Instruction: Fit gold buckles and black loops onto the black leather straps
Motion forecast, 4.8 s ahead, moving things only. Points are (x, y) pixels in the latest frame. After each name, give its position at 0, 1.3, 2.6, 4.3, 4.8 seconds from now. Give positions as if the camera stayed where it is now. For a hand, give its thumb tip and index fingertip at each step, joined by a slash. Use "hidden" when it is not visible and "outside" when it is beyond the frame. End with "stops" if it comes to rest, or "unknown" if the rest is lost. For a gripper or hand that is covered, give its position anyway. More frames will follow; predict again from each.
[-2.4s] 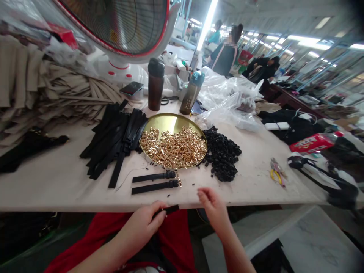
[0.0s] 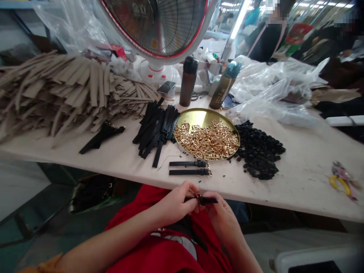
black leather strap: (206, 200) (185, 213) (181, 232) hidden hidden
gold buckle: (200, 199) (202, 214) hidden hidden hidden
left hand: (198, 202)/(198, 196) (187, 217)/(190, 208) (182, 241)/(179, 247) unknown
right hand: (212, 195)/(202, 202) (190, 210)/(191, 212) (188, 228)/(187, 231) unknown

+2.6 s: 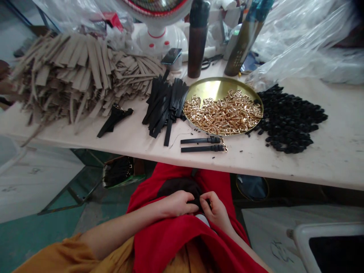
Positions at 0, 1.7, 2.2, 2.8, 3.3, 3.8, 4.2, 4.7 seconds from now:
black leather strap: (196, 202) hidden hidden (210, 148) (199, 138) stops
black leather strap: hidden hidden hidden hidden (184, 98) (210, 115) (220, 165) (215, 144)

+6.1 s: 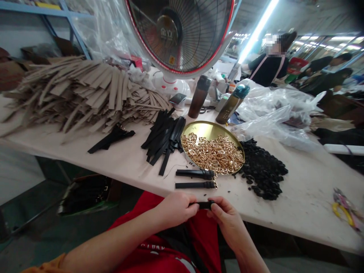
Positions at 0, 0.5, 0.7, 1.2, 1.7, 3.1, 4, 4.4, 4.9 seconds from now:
black leather strap: (201, 205) (207, 196) (201, 180) (196, 177) (196, 194) (190, 203) (193, 219) (194, 216) (201, 212)
gold buckle: hidden hidden hidden (218, 163) hidden (204, 199) (193, 214) stops
left hand: (197, 206)/(196, 215) (200, 195)/(203, 188) (200, 183)/(202, 186) (193, 181)/(195, 182) (205, 201)/(203, 198) (190, 208)/(193, 211) (196, 220)/(191, 224) (194, 219)/(192, 222) (199, 219)/(190, 223)
right hand: (212, 205)/(210, 201) (203, 199)/(200, 197) (217, 174)/(215, 172) (216, 164)/(216, 166) (203, 205)/(203, 203) (207, 200)/(207, 193) (200, 216)/(196, 217) (200, 211)/(197, 218) (199, 213)/(197, 210)

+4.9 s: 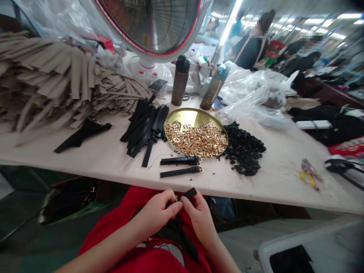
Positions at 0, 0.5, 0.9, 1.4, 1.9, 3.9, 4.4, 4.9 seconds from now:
black leather strap: (185, 196) (188, 203) (192, 195) (193, 187) (192, 187) (188, 207) (175, 220) (174, 223)
gold buckle: (177, 199) (180, 204) (185, 195) (189, 185) (188, 185) (186, 202) (188, 210) (189, 218)
small black loop: hidden hidden hidden hidden (224, 157) (187, 206) (179, 216) hidden
left hand: (182, 204)/(175, 209) (184, 211)/(176, 217) (190, 199)/(182, 205) (193, 189)/(192, 195) (192, 187)/(191, 194) (182, 205)/(183, 207) (177, 225)/(178, 216) (171, 226)/(172, 224)
right hand: (183, 198)/(182, 195) (185, 205)/(185, 208) (192, 198)/(189, 200) (210, 179)/(206, 181) (224, 159)/(224, 156) unknown

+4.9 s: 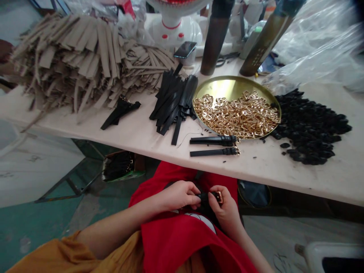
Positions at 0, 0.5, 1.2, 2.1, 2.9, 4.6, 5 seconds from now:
black leather strap: (213, 140) (213, 140) (213, 140) (213, 140) (213, 140) (221, 142) (185, 120)
black leather strap: (204, 199) (202, 210) (200, 214) (201, 218) (200, 211) (220, 146) (186, 124)
black strap with gold buckle: (214, 152) (214, 152) (214, 152) (214, 152) (214, 152) (220, 150) (185, 126)
black strap with gold buckle: (213, 143) (213, 143) (213, 143) (213, 143) (213, 143) (221, 144) (186, 122)
gold buckle: (220, 197) (218, 212) (218, 220) (220, 225) (218, 221) hidden hidden
left hand: (201, 202)/(201, 200) (199, 210)/(203, 209) (199, 218)/(205, 213) (199, 219)/(195, 229) (203, 222)/(199, 223) (213, 149)/(213, 144) (172, 123)/(176, 118)
right hand: (209, 195)/(211, 193) (205, 209)/(204, 208) (205, 216)/(202, 211) (208, 218)/(203, 212) (208, 213)/(203, 206) (231, 153)/(236, 140) unknown

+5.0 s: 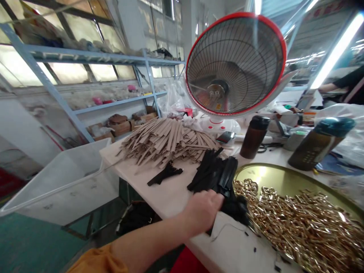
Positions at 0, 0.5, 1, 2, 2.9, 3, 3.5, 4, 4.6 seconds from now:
black leather strap: (229, 205) (167, 173) (173, 173) stops
black leather strap: (229, 209) (167, 174) (173, 175) stops
black strap with gold buckle: (229, 212) (168, 176) (173, 176) stops
black strap with gold buckle: (230, 207) (168, 174) (172, 174) stops
black leather strap: hidden hidden (233, 170) outside outside outside outside outside outside
left hand: (216, 208)/(220, 203) (181, 172)/(183, 164) (237, 177)/(233, 177) outside outside outside outside outside outside

